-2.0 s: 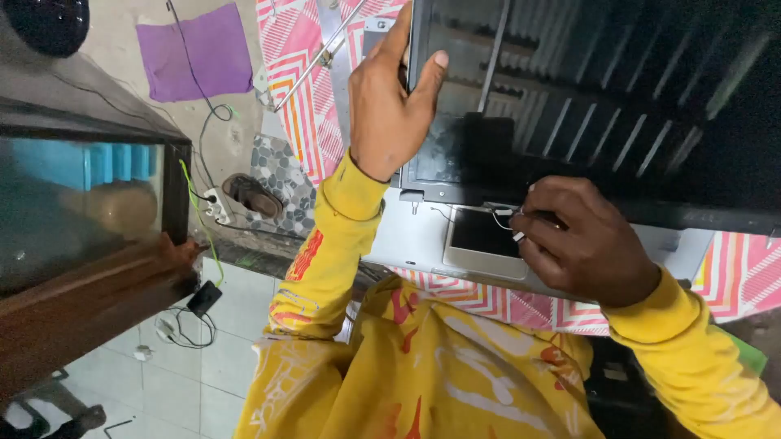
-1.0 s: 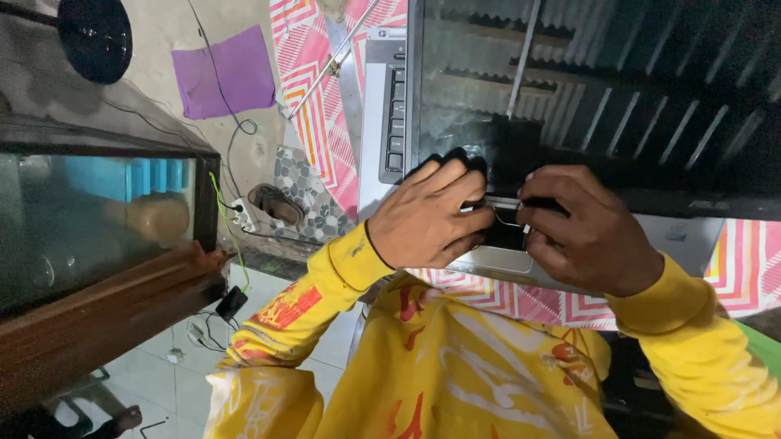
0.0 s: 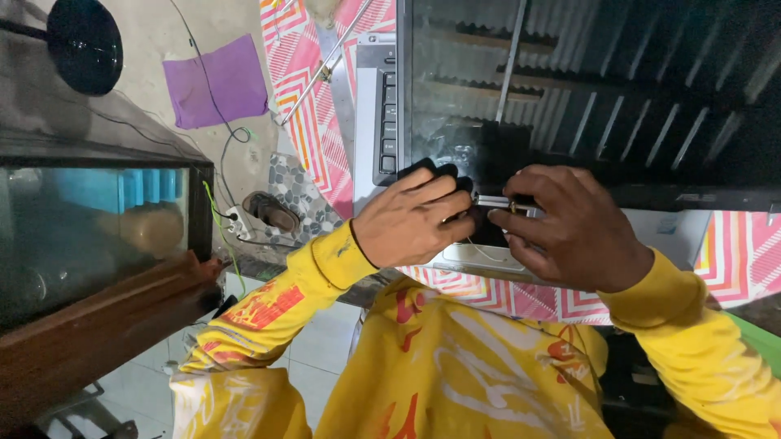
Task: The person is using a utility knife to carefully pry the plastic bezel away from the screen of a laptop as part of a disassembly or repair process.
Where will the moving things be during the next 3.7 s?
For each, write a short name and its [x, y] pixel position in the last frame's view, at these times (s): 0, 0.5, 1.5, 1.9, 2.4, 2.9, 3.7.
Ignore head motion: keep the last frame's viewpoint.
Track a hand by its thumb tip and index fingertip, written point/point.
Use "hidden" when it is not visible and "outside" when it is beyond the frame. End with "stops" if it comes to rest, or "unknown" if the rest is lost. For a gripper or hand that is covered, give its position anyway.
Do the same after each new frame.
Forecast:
black ASUS laptop screen assembly: [603, 73] [601, 71] [591, 73] [606, 63] [611, 67] outside outside
left hand: [458, 217]/[465, 222] [472, 203]/[444, 223] [464, 188]/[459, 206] [474, 216]/[464, 211] [407, 110]/[388, 55] outside outside
right hand: [509, 233]/[494, 215] [509, 222]/[524, 216] [528, 215]/[538, 222] [548, 240]/[542, 221] outside unknown

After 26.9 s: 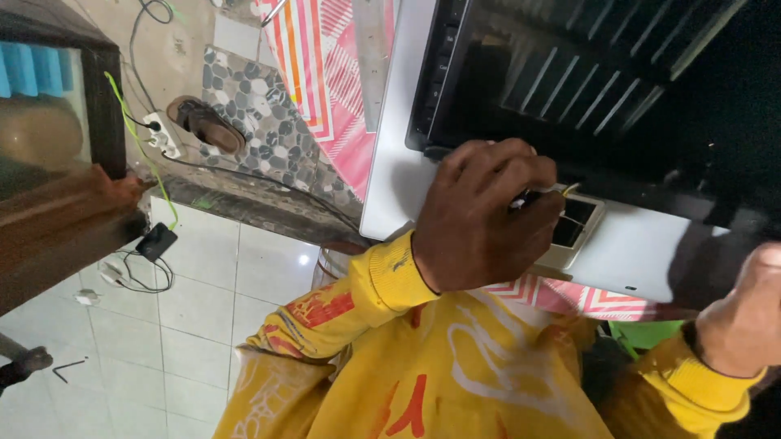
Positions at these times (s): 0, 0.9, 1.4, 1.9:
black ASUS laptop screen assembly: [647, 73] outside outside outside
left hand: [545, 198]/[549, 208] [447, 88]/outside [462, 24]/outside outside
right hand: outside/[762, 277] [745, 205]/[769, 184] unknown

